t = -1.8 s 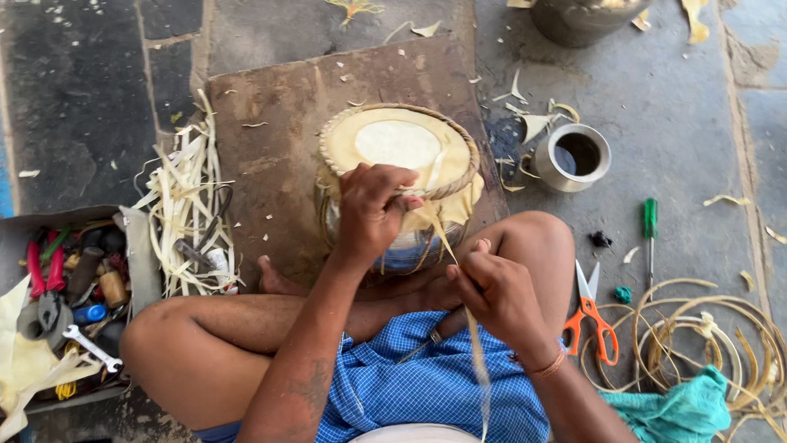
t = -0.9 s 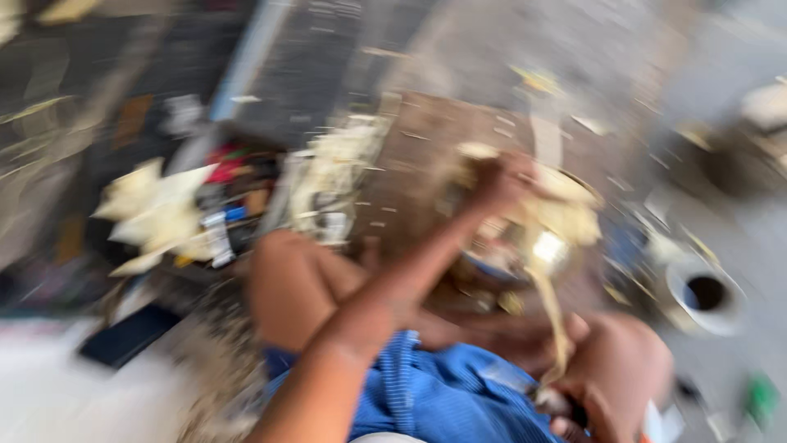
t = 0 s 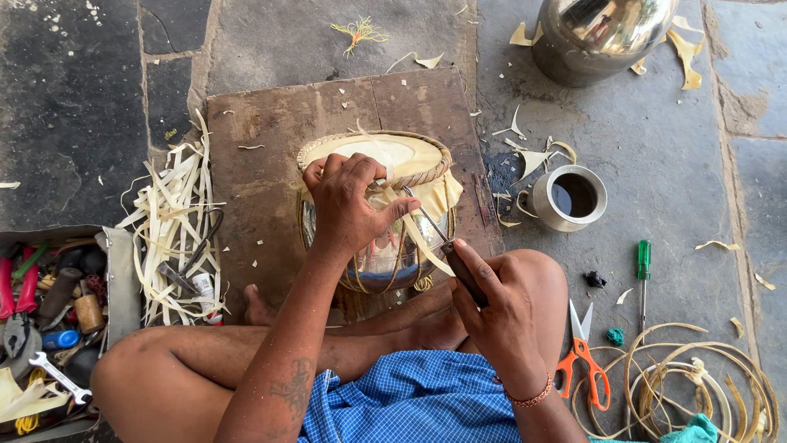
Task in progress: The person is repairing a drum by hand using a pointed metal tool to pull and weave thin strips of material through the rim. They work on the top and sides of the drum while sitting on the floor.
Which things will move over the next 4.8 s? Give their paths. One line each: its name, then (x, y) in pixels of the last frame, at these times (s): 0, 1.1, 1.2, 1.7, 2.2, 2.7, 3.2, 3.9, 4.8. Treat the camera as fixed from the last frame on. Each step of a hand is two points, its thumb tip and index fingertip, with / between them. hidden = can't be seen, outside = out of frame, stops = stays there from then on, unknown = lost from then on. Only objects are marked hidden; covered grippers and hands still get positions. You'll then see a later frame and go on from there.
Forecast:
small metal drum with hide head and braided rim: (378, 207) (381, 201) (382, 198) (366, 218) (358, 233) (400, 223) (393, 207) stops
awl with dark wooden handle: (456, 262) (423, 268) (425, 268) (421, 288) (434, 289) stops
long pale hide strip: (427, 249) (409, 171) (399, 160) (398, 301) (428, 267) (463, 362) (474, 347) (472, 343) (459, 348)
left hand: (422, 207)/(380, 183) (425, 217)/(404, 206) (424, 216)/(404, 205) (400, 239)/(397, 235) (398, 248)/(394, 241) (419, 248)/(420, 242) (417, 236)/(407, 233) (423, 248)/(413, 235) (411, 242)/(400, 236)
right hand: (454, 285)/(460, 241) (429, 273)/(428, 239) (429, 274)/(416, 248) (438, 225)/(422, 241) (436, 238)/(427, 236) (440, 235)/(432, 214) (435, 243)/(422, 220) (429, 260)/(412, 238) (436, 235)/(433, 219)

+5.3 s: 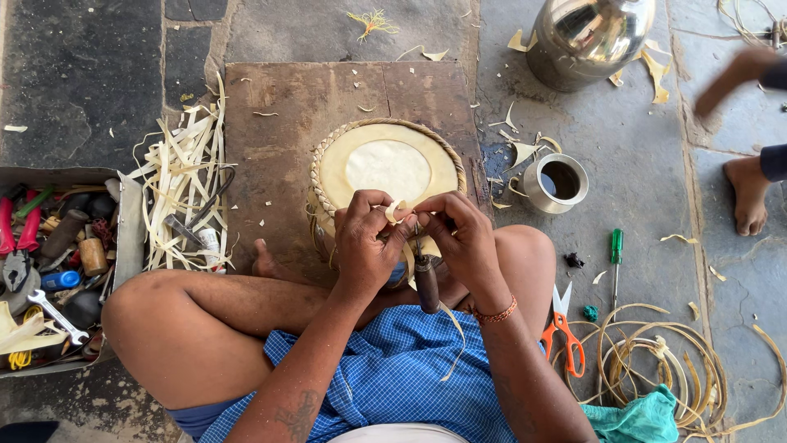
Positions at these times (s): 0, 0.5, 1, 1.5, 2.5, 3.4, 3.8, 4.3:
small metal drum with hide head and braided rim: (386, 188) (391, 188) (377, 182) (397, 188) (384, 192) (381, 211) (351, 219) (346, 238)
awl with dark wooden handle: (425, 276) (420, 256) (428, 323) (435, 321) (447, 322) (620, 229) (590, 182) (565, 230)
long pale hide strip: (453, 320) (411, 247) (451, 218) (426, 256) (431, 246) (451, 358) stops
left hand: (416, 220)/(407, 210) (417, 204)/(404, 190) (385, 161)/(379, 150) (421, 234)/(416, 231) (402, 192)/(390, 179) (391, 292)/(384, 281) (364, 280)/(361, 276) (354, 296)/(352, 285)
right hand: (421, 219)/(422, 209) (423, 268)/(436, 245) (434, 351)/(434, 307) (425, 243)/(440, 245) (455, 324)/(448, 300) (628, 226)/(673, 212) (588, 185)/(612, 178) (622, 212)/(609, 200)

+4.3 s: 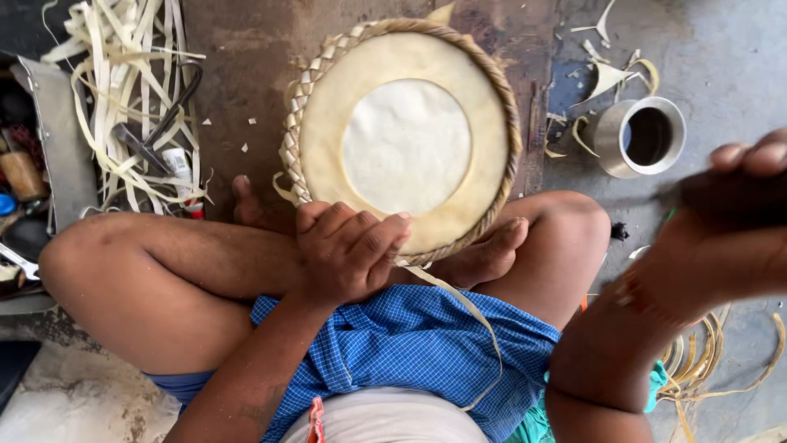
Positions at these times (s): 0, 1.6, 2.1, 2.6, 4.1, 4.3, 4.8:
small metal drum with hide head and braided rim: (403, 145) (396, 168) hidden hidden (368, 82) (360, 88) (360, 88)
awl with dark wooden handle: (726, 193) (408, 251) hidden hidden hidden (327, 107) (327, 107)
long pale hide strip: (477, 314) (477, 314) hidden hidden hidden (312, 271) (321, 272)
left hand: (404, 231)/(404, 216) (360, 262)/(352, 251) unknown
right hand: outside (427, 205)/(408, 240) (343, 257)/(340, 236) unknown

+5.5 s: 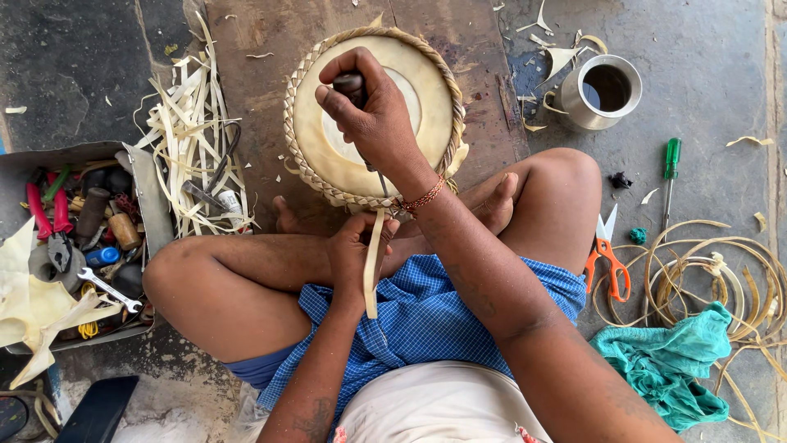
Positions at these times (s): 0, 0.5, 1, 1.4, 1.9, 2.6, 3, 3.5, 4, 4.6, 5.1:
small metal drum with hide head and braided rim: (374, 121) (374, 121) (374, 121) (391, 135) (384, 131) (397, 120) (416, 108) (430, 109) (423, 120) (425, 127) (400, 122)
awl with dark wooden handle: (359, 123) (371, 137) (379, 143) (402, 125) outside (473, 316) stops
long pale hide strip: (373, 265) (373, 266) (373, 270) (416, 276) (478, 231) (410, 238) (425, 220) (463, 102) (488, 63) (466, 16) outside
left hand: (396, 223)/(389, 227) (386, 222)/(381, 223) (387, 223)/(379, 224) (400, 233)/(401, 215) (395, 234)/(410, 214) (406, 203)/(396, 187) (421, 195)/(421, 180) (431, 184)/(432, 166) (439, 187)/(438, 168) (465, 165)/(471, 138) (463, 126)/(471, 105)
right hand: (320, 92)/(329, 85) (331, 93)/(336, 86) (353, 96)/(351, 87) (370, 116)/(389, 75) outside (413, 208)/(416, 179) (423, 187)/(439, 176) (491, 48)/(502, 27) (496, 95)/(478, 92) (465, 10)/(448, 25) outside

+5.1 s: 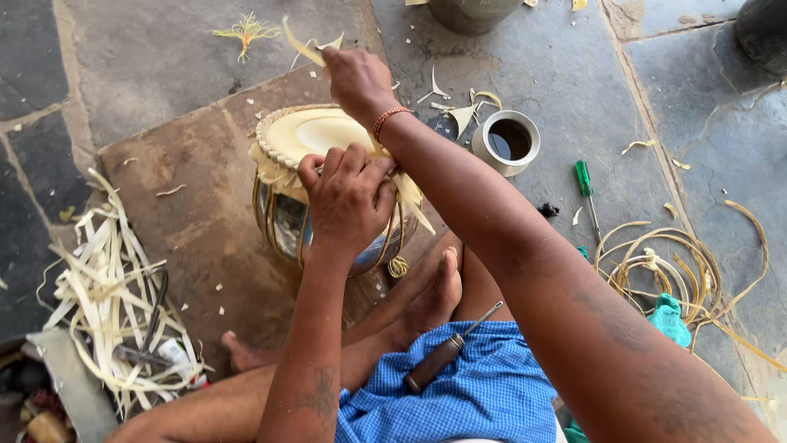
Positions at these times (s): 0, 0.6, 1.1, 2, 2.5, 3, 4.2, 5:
small metal drum with hide head and braided rim: (332, 191) (349, 192) (348, 195) (321, 212) (313, 212) (307, 209) (334, 221) (334, 221)
awl with dark wooden handle: (440, 357) (440, 357) (452, 297) (477, 163) (330, 186) (309, 253) (330, 259) (330, 259)
long pale hide strip: (314, 58) (369, 164) stops
short pale hide strip: (421, 217) (421, 217) (421, 217) (421, 217) (421, 217) (421, 217) (389, 304) (373, 314)
left hand: (387, 180)/(388, 161) (386, 242)/(384, 214) (375, 270)/(373, 247) (345, 272)/(340, 249) (336, 269)/(328, 241) (312, 277)/(308, 258) (377, 305)/(387, 299) (378, 315)/(382, 305)
right hand: (334, 58)/(333, 64) (403, 115)/(395, 112) (531, 273)/(517, 249) (503, 124)/(500, 97) (354, 129)/(338, 135) (285, 209)/(293, 228) (410, 325)/(407, 330) (396, 312)/(396, 300)

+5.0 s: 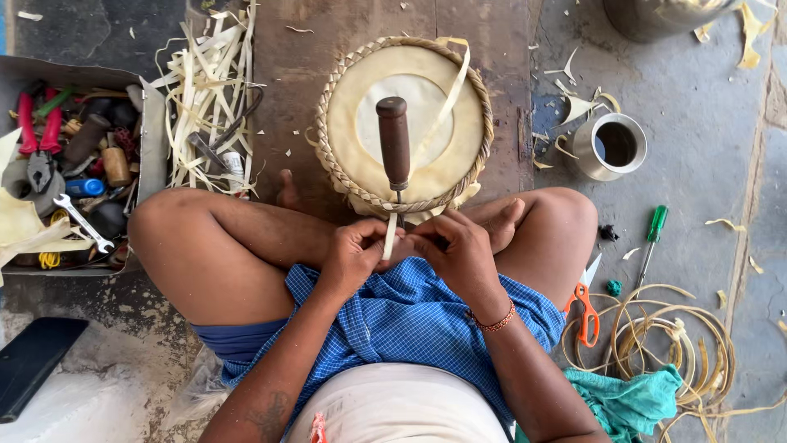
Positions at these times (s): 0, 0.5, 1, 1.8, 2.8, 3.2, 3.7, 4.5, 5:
small metal drum with hide head and braided rim: (403, 127) (403, 127) (403, 127) (403, 127) (441, 122) (456, 122) (460, 128) (438, 131) (436, 131)
awl with dark wooden handle: (395, 150) (395, 150) (395, 150) (427, 163) (467, 275) (465, 297) (465, 297) (465, 297) (571, 211)
short pale hide strip: (390, 236) (392, 237) (394, 238) (400, 239) (429, 212) (442, 210) (492, 162) (454, 176) (454, 176)
left hand: (394, 239)/(401, 233) (390, 233)/(388, 232) (395, 239)/(398, 237) (406, 241)/(399, 237) (422, 206)/(440, 189) (441, 204)/(446, 183) (448, 208)/(452, 182) (440, 222)/(447, 208) (442, 230)/(452, 209)
right hand: (412, 242)/(418, 233) (423, 241)/(434, 236) (414, 240)/(415, 226) (415, 124)/(413, 105) (470, 265)/(461, 235) (462, 205)/(476, 191) (477, 188)/(484, 173) (469, 245)/(473, 232) (550, 219)/(584, 176)

